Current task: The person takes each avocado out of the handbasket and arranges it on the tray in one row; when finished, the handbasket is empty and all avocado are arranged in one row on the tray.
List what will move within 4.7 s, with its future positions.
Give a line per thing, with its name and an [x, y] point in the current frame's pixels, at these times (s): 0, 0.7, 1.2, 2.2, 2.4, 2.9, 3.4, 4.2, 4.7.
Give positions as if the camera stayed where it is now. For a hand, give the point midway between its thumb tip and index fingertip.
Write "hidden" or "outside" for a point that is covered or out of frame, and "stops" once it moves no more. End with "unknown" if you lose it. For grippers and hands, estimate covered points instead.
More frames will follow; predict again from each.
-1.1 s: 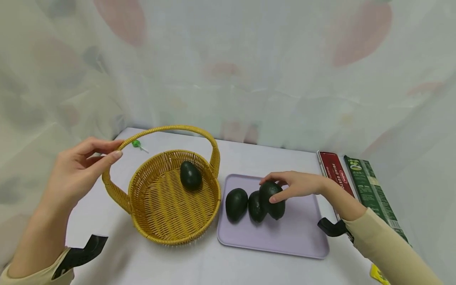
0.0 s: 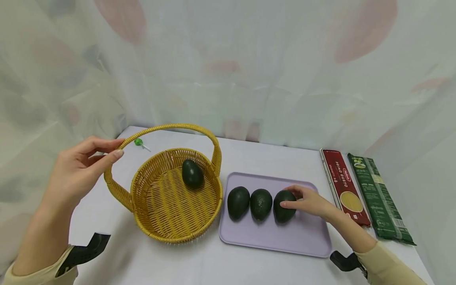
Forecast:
dark green avocado: [192, 174] [192, 174] [192, 174] [192, 174] [192, 174] [192, 174] [192, 174] [188, 180] [180, 202]
right hand: [278, 200] [279, 197] [275, 183] [224, 181] [216, 183] [197, 187] [185, 182] [178, 178] [170, 200]

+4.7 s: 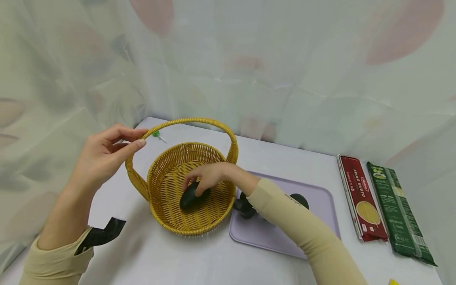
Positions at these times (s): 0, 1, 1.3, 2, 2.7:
dark green avocado: [194, 196] [204, 209] [205, 208] [205, 208] [210, 196]
right hand: [184, 193] [186, 209] [187, 210] [189, 211] [196, 195]

